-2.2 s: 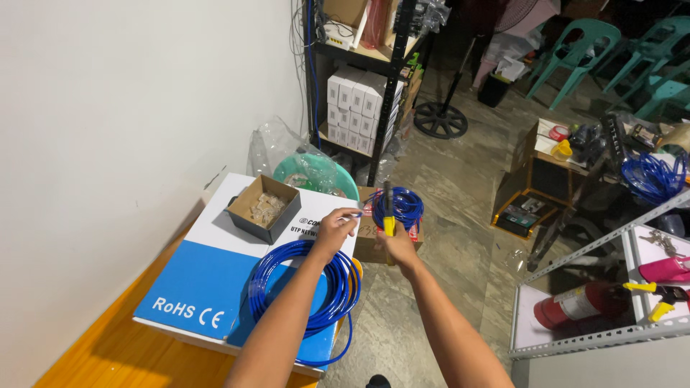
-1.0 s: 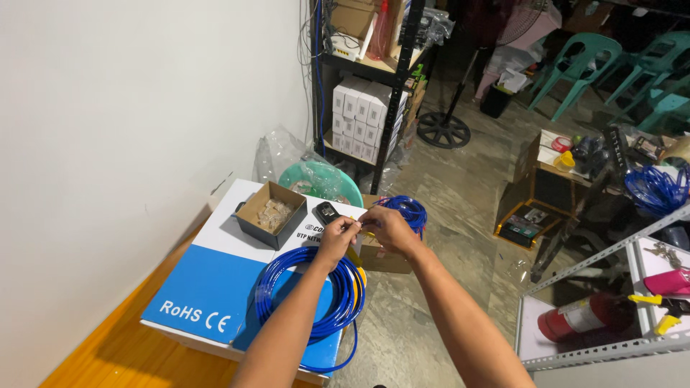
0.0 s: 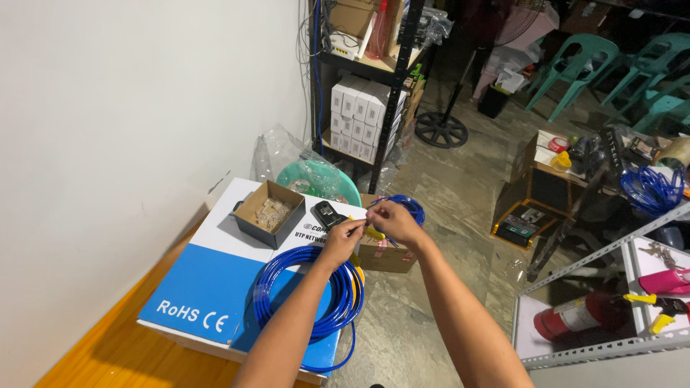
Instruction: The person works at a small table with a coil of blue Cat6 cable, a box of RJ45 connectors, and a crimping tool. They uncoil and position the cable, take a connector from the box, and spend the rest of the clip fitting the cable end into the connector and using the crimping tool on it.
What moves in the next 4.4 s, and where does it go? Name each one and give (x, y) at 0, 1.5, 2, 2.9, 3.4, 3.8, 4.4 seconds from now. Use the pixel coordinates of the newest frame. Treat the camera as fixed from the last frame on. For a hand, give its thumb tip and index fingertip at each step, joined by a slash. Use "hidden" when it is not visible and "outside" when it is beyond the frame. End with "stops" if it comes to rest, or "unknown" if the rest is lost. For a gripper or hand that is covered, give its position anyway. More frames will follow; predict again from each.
right hand: (370, 216)/(370, 216) (372, 222)/(369, 215) (372, 220)/(374, 218) (372, 220)/(376, 224) (372, 224)/(375, 228) (374, 233)/(377, 237) (377, 224)/(377, 227)

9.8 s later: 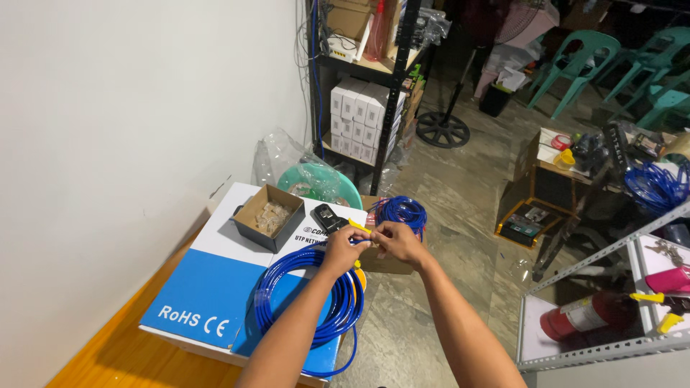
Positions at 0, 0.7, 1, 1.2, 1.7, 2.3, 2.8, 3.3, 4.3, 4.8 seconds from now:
right hand: (372, 234)/(374, 239) (378, 231)/(374, 232) (376, 237)/(382, 234) (373, 228)/(380, 226) (379, 228)/(379, 228) (378, 229)/(377, 232) (374, 233)/(373, 234) (394, 213)/(396, 213) (372, 228)/(377, 227) (387, 210)/(388, 214)

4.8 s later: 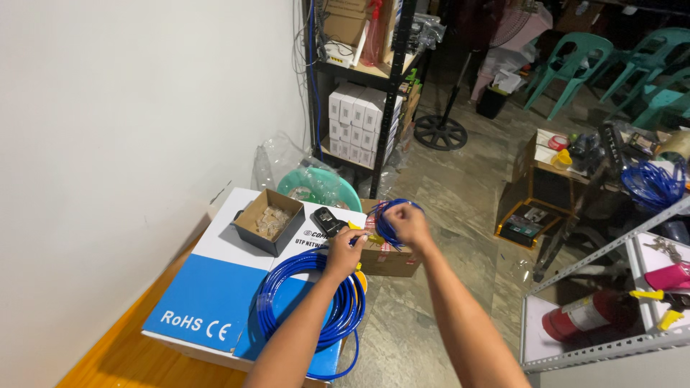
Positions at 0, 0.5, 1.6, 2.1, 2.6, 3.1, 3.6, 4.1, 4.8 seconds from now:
right hand: (387, 212)/(388, 216) (371, 237)/(370, 229) (365, 230)/(370, 229) (379, 230)/(380, 226) (371, 227)/(367, 227) (372, 228)/(370, 230) (378, 223)/(375, 230) (369, 233)/(373, 234) (371, 227)/(369, 232)

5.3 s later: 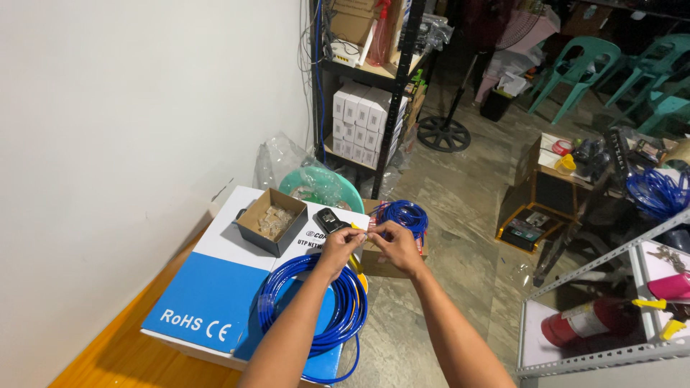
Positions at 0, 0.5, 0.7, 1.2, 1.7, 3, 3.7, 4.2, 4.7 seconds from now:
right hand: (370, 235)/(371, 234) (374, 234)/(375, 240) (378, 230)/(383, 238) (374, 237)/(374, 238) (391, 215)/(394, 214) (385, 221)/(380, 221) (374, 230)/(373, 233) (389, 218)/(387, 218) (386, 221)/(383, 223)

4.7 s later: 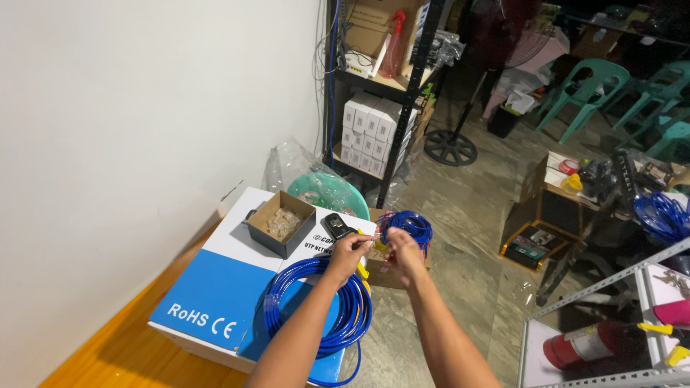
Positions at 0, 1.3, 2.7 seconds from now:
right hand: (391, 231)/(387, 233) (374, 237)/(374, 236) (370, 245)/(373, 238)

